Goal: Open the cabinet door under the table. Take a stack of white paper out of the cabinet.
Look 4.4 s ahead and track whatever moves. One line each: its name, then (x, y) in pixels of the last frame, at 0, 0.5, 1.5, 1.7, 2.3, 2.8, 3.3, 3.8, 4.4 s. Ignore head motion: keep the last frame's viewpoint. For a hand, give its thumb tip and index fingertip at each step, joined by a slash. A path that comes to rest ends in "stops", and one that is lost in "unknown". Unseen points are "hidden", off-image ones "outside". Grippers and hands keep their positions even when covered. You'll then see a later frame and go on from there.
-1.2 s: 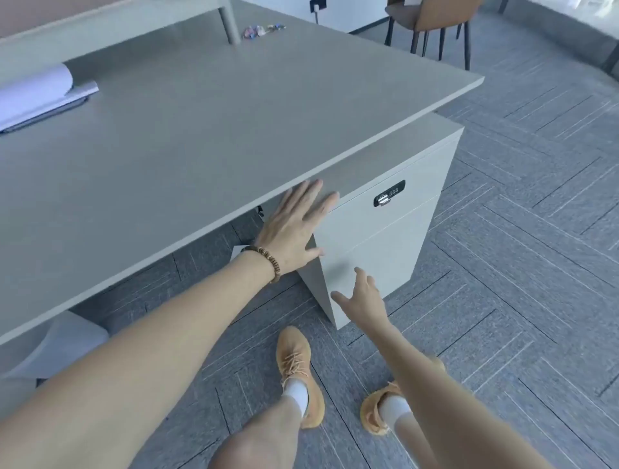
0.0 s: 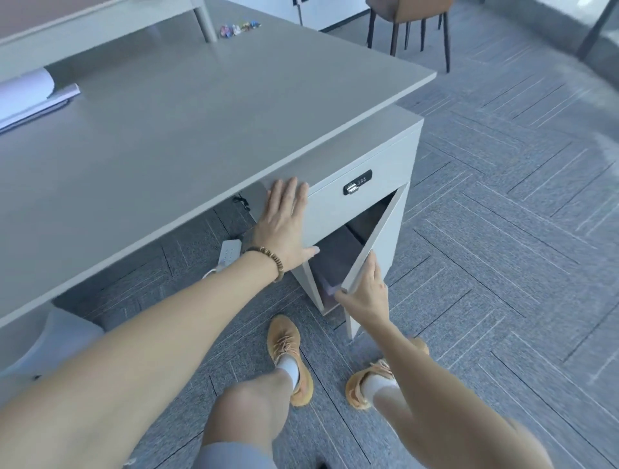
light gray cabinet door: (379, 256) (422, 268) (459, 264) stops
stack of white paper: (336, 259) (336, 259) (336, 259) (336, 259) (336, 259) (337, 249) (351, 270) (352, 275) (382, 282)
left hand: (319, 248)/(301, 182) (345, 254)/(298, 187) (364, 261)/(346, 234) (360, 282)/(343, 267) (347, 281)/(320, 272) (345, 278)/(317, 277) (354, 298)/(331, 303) (351, 298)/(344, 300) (368, 312)/(365, 302)
right hand: (336, 291)/(372, 251) (464, 311)/(466, 293) (400, 263)/(414, 242) (385, 274)/(397, 258) (363, 276)/(373, 265) (360, 263)/(372, 256) (381, 284)/(388, 284) (376, 289)/(380, 288) (416, 302)/(415, 294)

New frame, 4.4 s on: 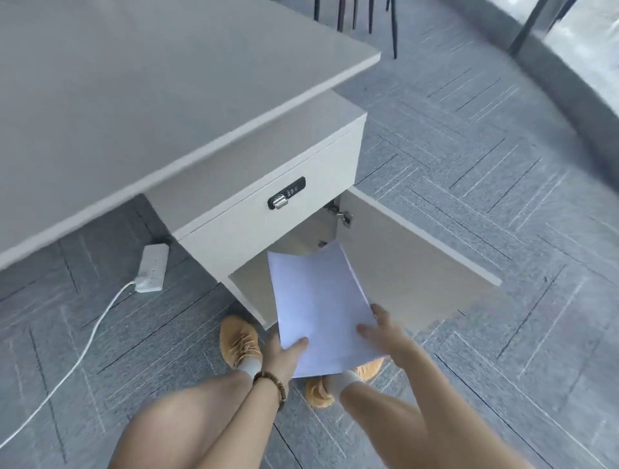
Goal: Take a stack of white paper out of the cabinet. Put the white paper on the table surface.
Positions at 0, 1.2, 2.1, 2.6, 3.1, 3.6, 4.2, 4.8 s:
stack of white paper: (322, 309) hidden outside outside outside outside (35, 31) (109, 11)
left hand: (307, 344)/(303, 332) outside outside outside outside outside outside (64, 22)/(50, 39)
right hand: (360, 330)/(361, 316) outside outside unknown

